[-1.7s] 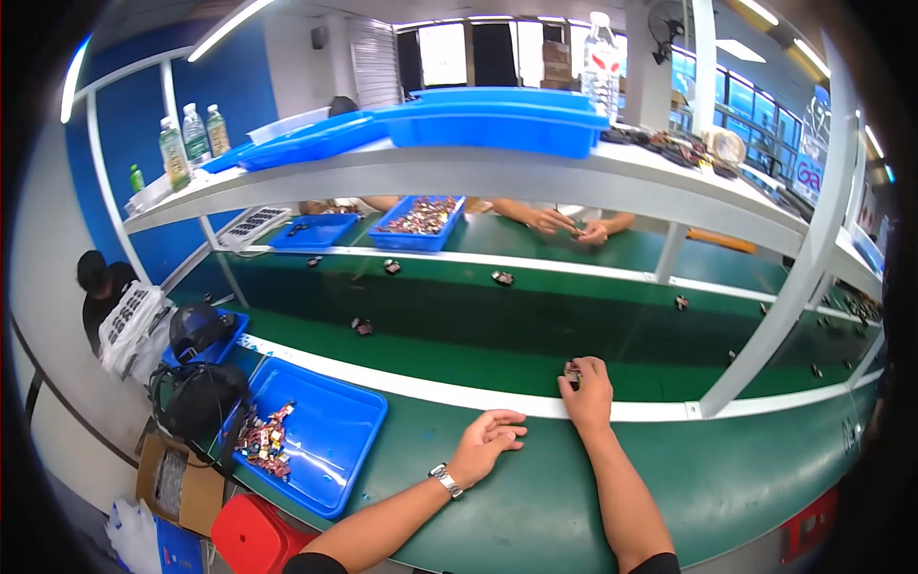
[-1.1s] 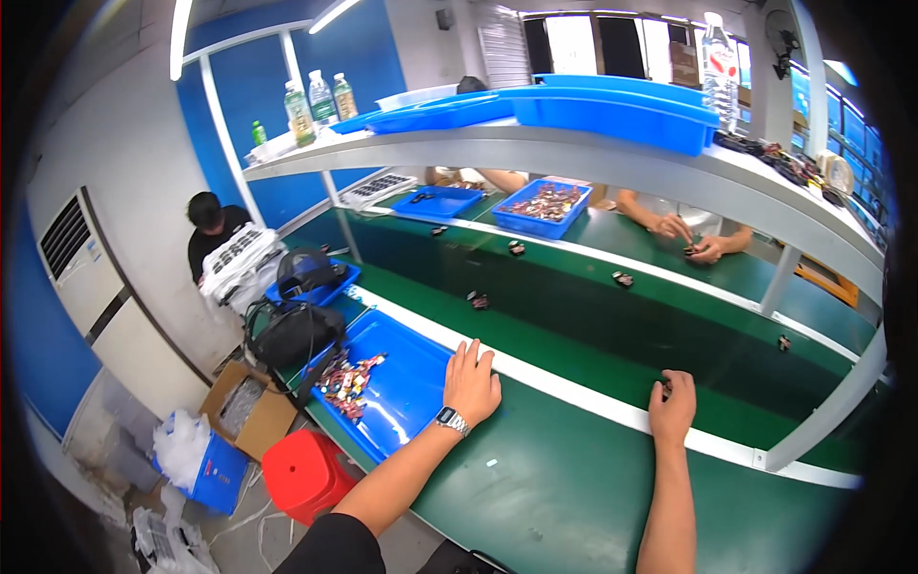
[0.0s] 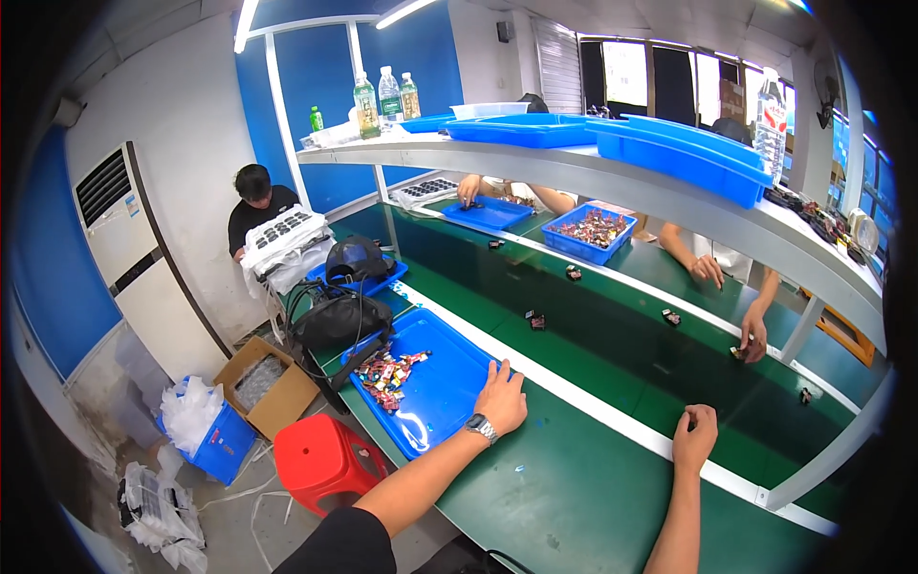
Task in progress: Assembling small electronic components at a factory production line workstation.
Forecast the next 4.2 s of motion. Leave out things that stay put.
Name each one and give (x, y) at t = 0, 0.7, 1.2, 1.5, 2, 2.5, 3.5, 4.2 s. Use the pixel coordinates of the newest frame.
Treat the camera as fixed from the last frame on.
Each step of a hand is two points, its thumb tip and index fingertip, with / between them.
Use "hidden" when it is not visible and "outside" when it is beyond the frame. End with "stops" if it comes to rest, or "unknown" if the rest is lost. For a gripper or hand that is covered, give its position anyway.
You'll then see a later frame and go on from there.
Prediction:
blue plastic tray of small parts: (423, 382) (425, 379) (430, 382) (430, 382) (430, 382) (424, 398) (429, 392) (455, 406)
small black electronic module with circuit board: (536, 321) (536, 321) (536, 321) (536, 321) (536, 321) (536, 321) (586, 362) (600, 418)
left hand: (521, 398)/(518, 376) (530, 398)/(527, 375) (568, 355)/(562, 332) (577, 355)/(568, 332) (526, 406)/(520, 379) (486, 474)/(491, 465) (431, 485)/(447, 474) (359, 456)/(382, 460)
right hand: (688, 417)/(689, 412) (682, 418)/(682, 414) (684, 418)/(685, 414) (682, 418)/(683, 413) (645, 414)/(647, 404) (556, 352)/(582, 335) (603, 379)/(616, 367) (599, 434)/(608, 416)

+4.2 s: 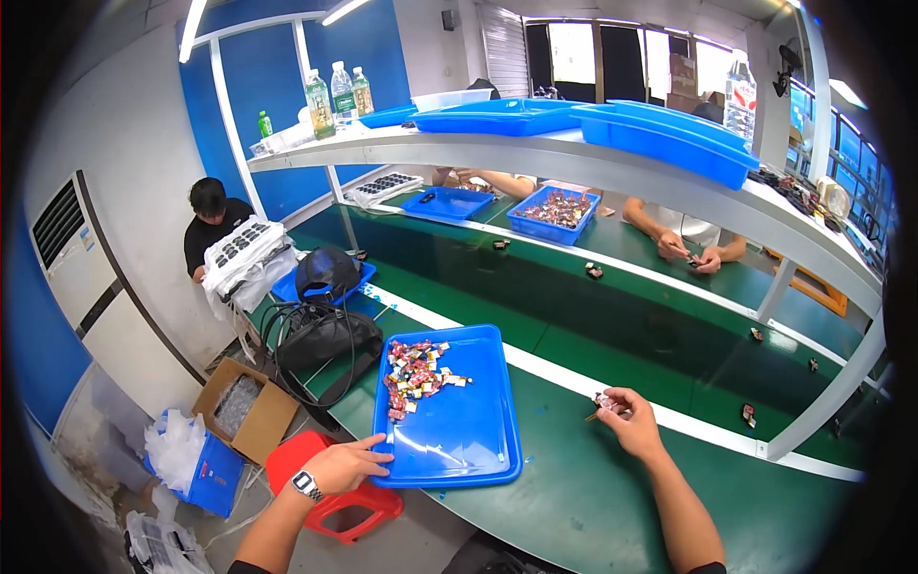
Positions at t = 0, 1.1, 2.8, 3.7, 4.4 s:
small black electronic module with circuit board: (614, 406) (582, 398) (618, 413) (624, 414) (635, 415)
left hand: (361, 475)/(385, 475) (382, 481)/(402, 484) (387, 431)/(389, 421) (466, 455)/(463, 446) (402, 467)/(403, 456)
right hand: (598, 414)/(603, 395) (572, 408)/(576, 395) (614, 425)/(618, 410) stops

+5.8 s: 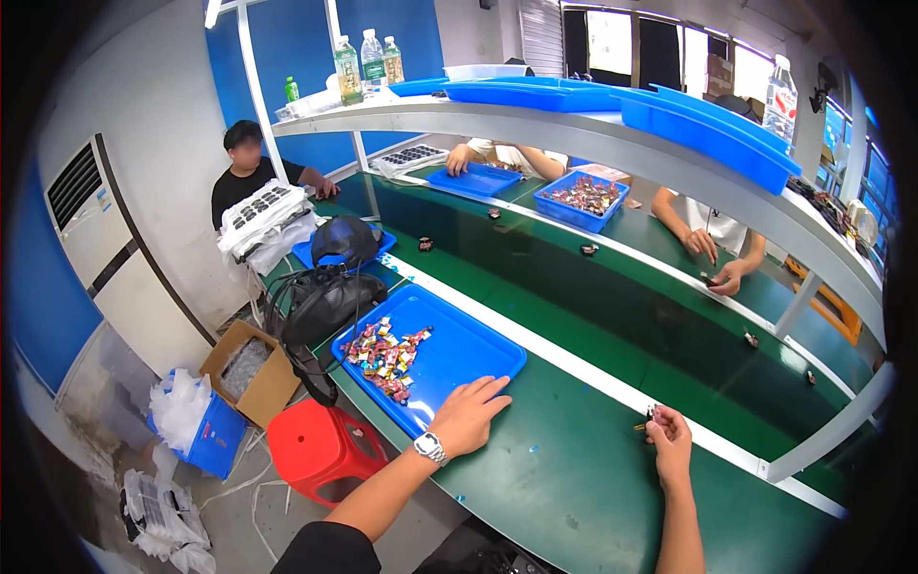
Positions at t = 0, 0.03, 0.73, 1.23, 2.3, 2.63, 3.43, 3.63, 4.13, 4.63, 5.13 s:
small black electronic module with circuit board: (654, 418) (653, 417) (630, 415) (619, 414) (629, 420) (626, 423) (627, 424) (629, 421) (631, 421) (628, 421) (638, 424)
left hand: (484, 415)/(505, 401) (492, 414)/(512, 402) (622, 396)/(631, 399) (620, 405)/(628, 401) (616, 417)/(633, 404) (613, 422)/(629, 410) (615, 420)/(630, 410) (616, 420)/(631, 410) (618, 417)/(632, 410) (612, 417)/(627, 409) (622, 418)/(634, 411)
right hand: (648, 425)/(655, 410) (649, 425)/(655, 410) (627, 431)/(649, 393) (626, 432)/(634, 409) (621, 437)/(628, 425) (623, 433)/(628, 428) (619, 435)/(625, 428) (622, 431)/(626, 424) stops

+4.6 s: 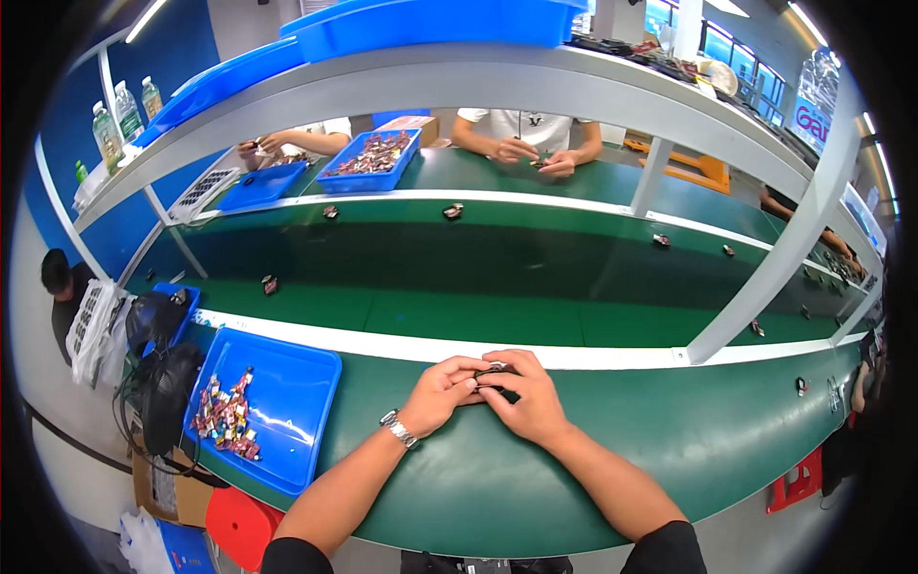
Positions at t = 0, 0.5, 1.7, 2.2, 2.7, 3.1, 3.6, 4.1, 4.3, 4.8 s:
right hand: (487, 391)/(482, 378) (495, 389)/(490, 378) (481, 390)/(477, 377) (489, 383)/(487, 374) stops

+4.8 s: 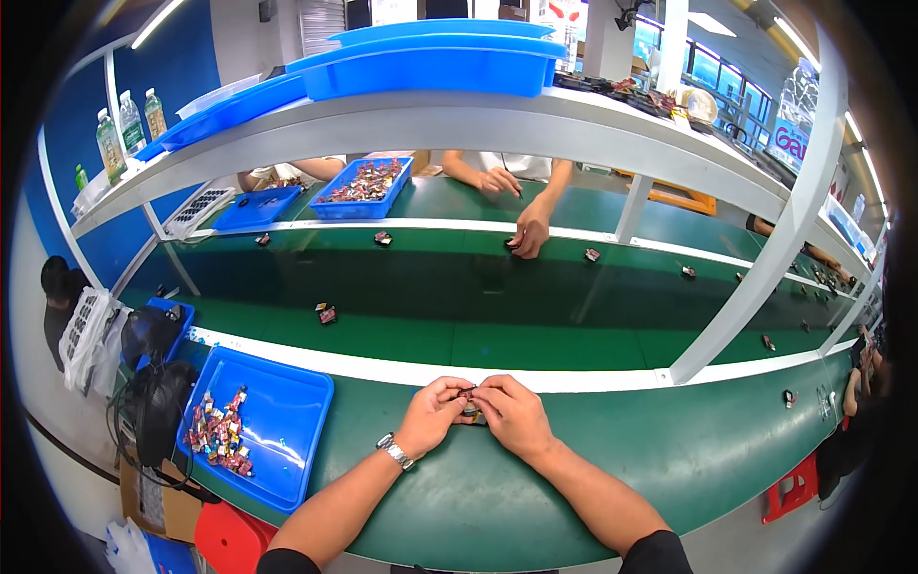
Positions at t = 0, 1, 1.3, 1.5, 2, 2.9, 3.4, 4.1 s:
small black electronic module with circuit board: (470, 406) (471, 404) (478, 402) (478, 404) (475, 406) (448, 389) (515, 324) (585, 332)
small black electronic module with circuit board: (327, 314) (327, 314) (327, 314) (327, 314) (327, 314) (327, 314) (327, 314) (407, 317)
left hand: (465, 399)/(471, 388) (465, 397)/(474, 386) (468, 396)/(474, 387) (470, 399)/(476, 389) (469, 408)/(475, 391) (435, 391)/(439, 380) (445, 393)/(444, 395) (487, 422)/(486, 423)
right hand: (478, 401)/(476, 393) (479, 405)/(477, 398) (483, 400)/(481, 387) (485, 397)/(486, 386) (483, 399)/(482, 387) (458, 394)/(459, 389) (524, 320)/(531, 317) (398, 332)/(418, 306)

